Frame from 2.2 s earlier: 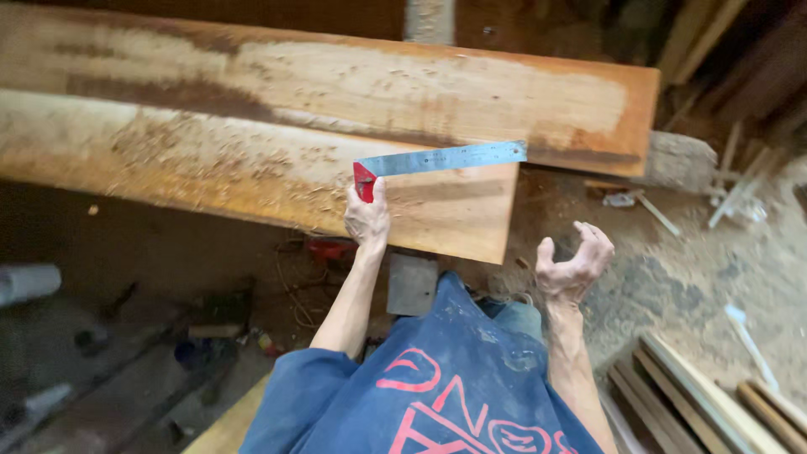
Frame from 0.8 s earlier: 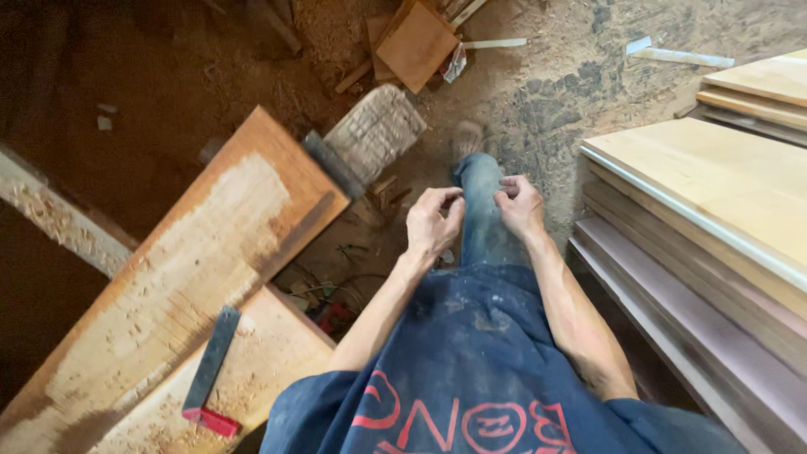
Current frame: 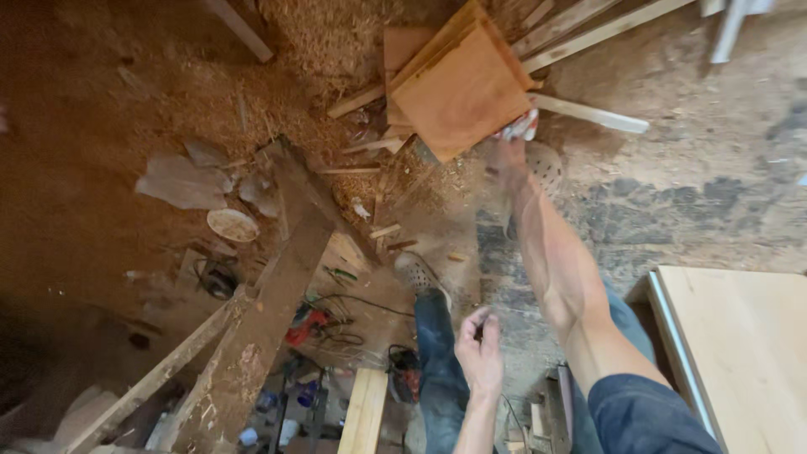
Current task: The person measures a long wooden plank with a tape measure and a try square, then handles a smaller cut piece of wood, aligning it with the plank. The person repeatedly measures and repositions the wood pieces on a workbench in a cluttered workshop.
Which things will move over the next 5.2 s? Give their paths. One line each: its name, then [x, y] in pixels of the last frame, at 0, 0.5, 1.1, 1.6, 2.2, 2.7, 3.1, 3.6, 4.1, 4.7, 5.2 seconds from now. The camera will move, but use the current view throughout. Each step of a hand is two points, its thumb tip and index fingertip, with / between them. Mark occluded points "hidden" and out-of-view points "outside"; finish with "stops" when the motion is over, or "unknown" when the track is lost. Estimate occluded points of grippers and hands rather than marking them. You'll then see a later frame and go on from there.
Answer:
small square wood piece: [462, 93] [478, 142] outside outside outside outside outside outside outside outside outside
left hand: [491, 316]/[488, 309] [508, 333]/[504, 325] outside outside outside outside outside outside outside outside outside
right hand: [487, 131]/[495, 124] [504, 161]/[512, 146] outside outside outside outside outside outside outside outside outside

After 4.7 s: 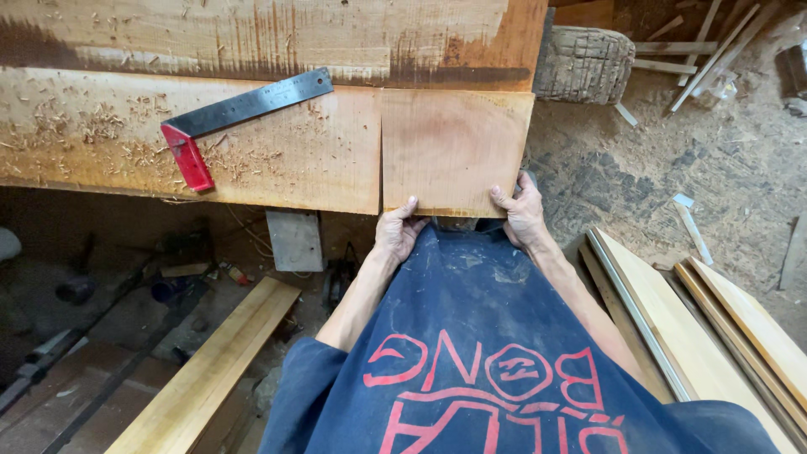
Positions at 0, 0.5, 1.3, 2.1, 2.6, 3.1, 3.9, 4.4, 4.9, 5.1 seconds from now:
small square wood piece: [454, 153] [452, 149] [456, 146] [449, 151] [458, 149] [480, 36] [406, 152] [310, 270] [228, 331] [183, 358]
left hand: [411, 198]/[413, 193] [404, 192]/[410, 190] [380, 190]/[397, 184] [381, 194]/[390, 189] [391, 188]/[399, 184] [382, 175]/[400, 172] [367, 232]/[372, 205] [344, 333]/[333, 316] [250, 391]/[250, 374] [190, 415]/[198, 388]
right hand: [493, 188]/[502, 171] [490, 187]/[497, 171] [491, 186]/[499, 173] [487, 187]/[497, 169] [497, 187]/[504, 166] [494, 83]/[499, 58] [480, 158]/[470, 135] [357, 230]/[354, 221] [235, 299]/[255, 293] [179, 325]/[200, 309]

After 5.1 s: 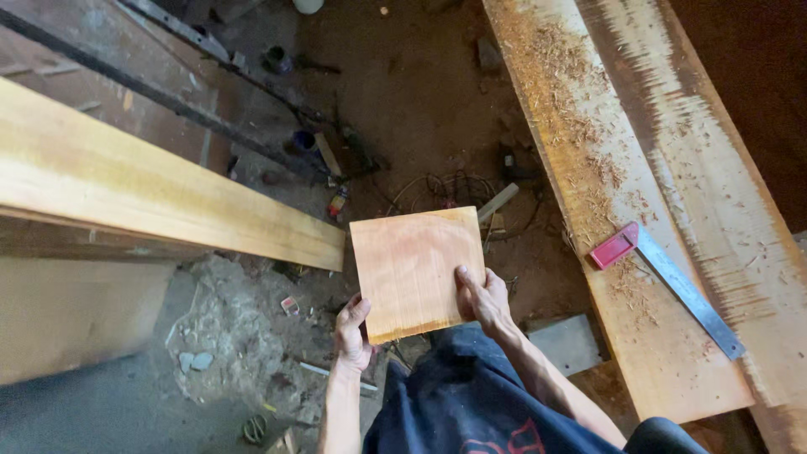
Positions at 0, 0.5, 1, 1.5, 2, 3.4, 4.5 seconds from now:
small square wood piece: [417, 274] [353, 156] outside outside outside outside outside
left hand: [366, 302]/[376, 290] [329, 188]/[329, 184] outside outside outside outside outside
right hand: [461, 268]/[464, 273] [405, 149]/[407, 150] outside outside outside outside outside

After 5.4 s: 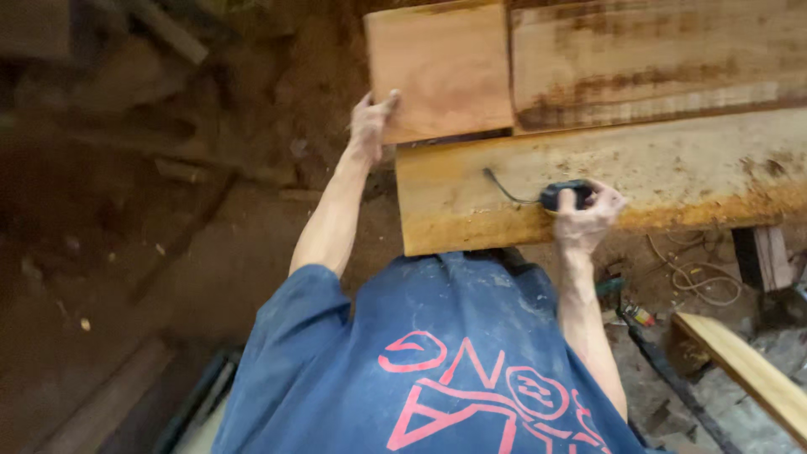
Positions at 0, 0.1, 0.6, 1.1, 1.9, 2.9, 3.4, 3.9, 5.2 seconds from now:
small square wood piece: [439, 72] [430, 55] [579, 26] [621, 50] stops
black and yellow tape measure: [566, 197] [567, 195] [585, 203] [734, 209] [644, 200] [573, 204] [638, 196] [684, 195] [698, 179]
left hand: [397, 92]/[395, 89] [387, 84]/[379, 81] [548, 39]/[538, 49] [658, 164]/[649, 176] [671, 190]/[674, 172] [611, 191]/[595, 201] [710, 186]/[679, 190] [760, 182]/[723, 194] [762, 167]/[732, 175]
right hand: [567, 190]/[590, 181] [548, 189]/[595, 171] [566, 218]/[599, 188] [735, 234]/[761, 187] [655, 209]/[675, 186] [722, 170]/[710, 173] [750, 166]/[737, 169] [766, 165]/[746, 173] outside

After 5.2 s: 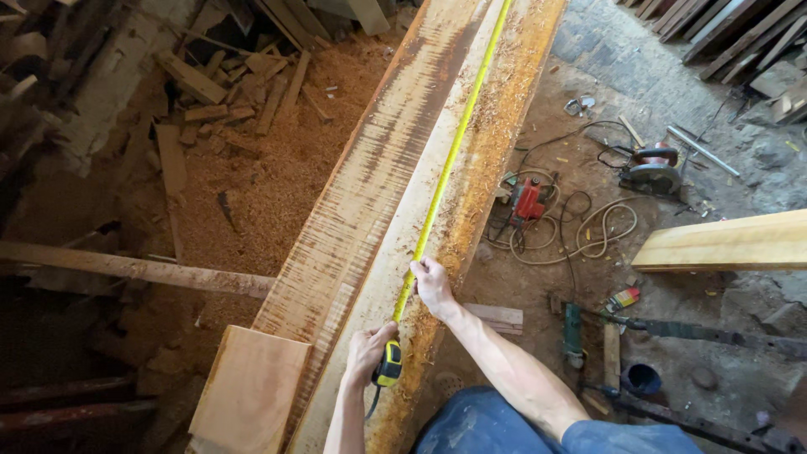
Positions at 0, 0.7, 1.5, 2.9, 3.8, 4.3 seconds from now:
black and yellow tape measure: [388, 362] [398, 355] outside outside outside outside
left hand: [394, 324]/[397, 338] [399, 317]/[402, 333] outside outside stops
right hand: [413, 262]/[411, 271] [419, 258]/[418, 266] [341, 452]/[341, 450] outside outside outside

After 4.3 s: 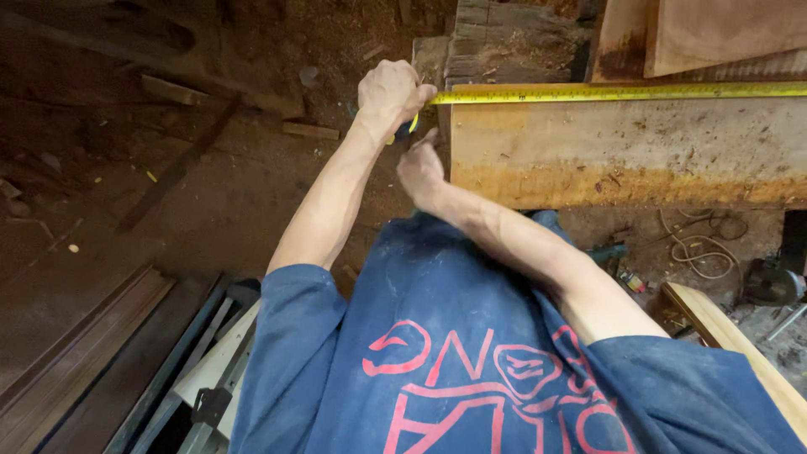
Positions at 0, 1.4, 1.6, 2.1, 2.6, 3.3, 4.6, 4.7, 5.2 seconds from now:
black and yellow tape measure: [405, 126] [544, 196] [544, 193] [494, 181] [442, 138] [399, 128] [400, 139] [422, 148] [589, 165]
left hand: [434, 93]/[412, 92] [596, 179]/[566, 175] [599, 176]/[570, 175] [538, 156]/[513, 158] [491, 117]/[465, 112] [439, 95]/[413, 94] [448, 118]/[429, 107] [471, 118]/[459, 111] [637, 113]/[600, 111]
right hand: [416, 176]/[419, 166] [760, 166]/[748, 155] [726, 167]/[718, 157] [584, 143]/[594, 130] [577, 97]/[579, 93] [588, 99]/[591, 96] [598, 101]/[596, 98] [607, 116]/[598, 113] [620, 143]/[606, 133]

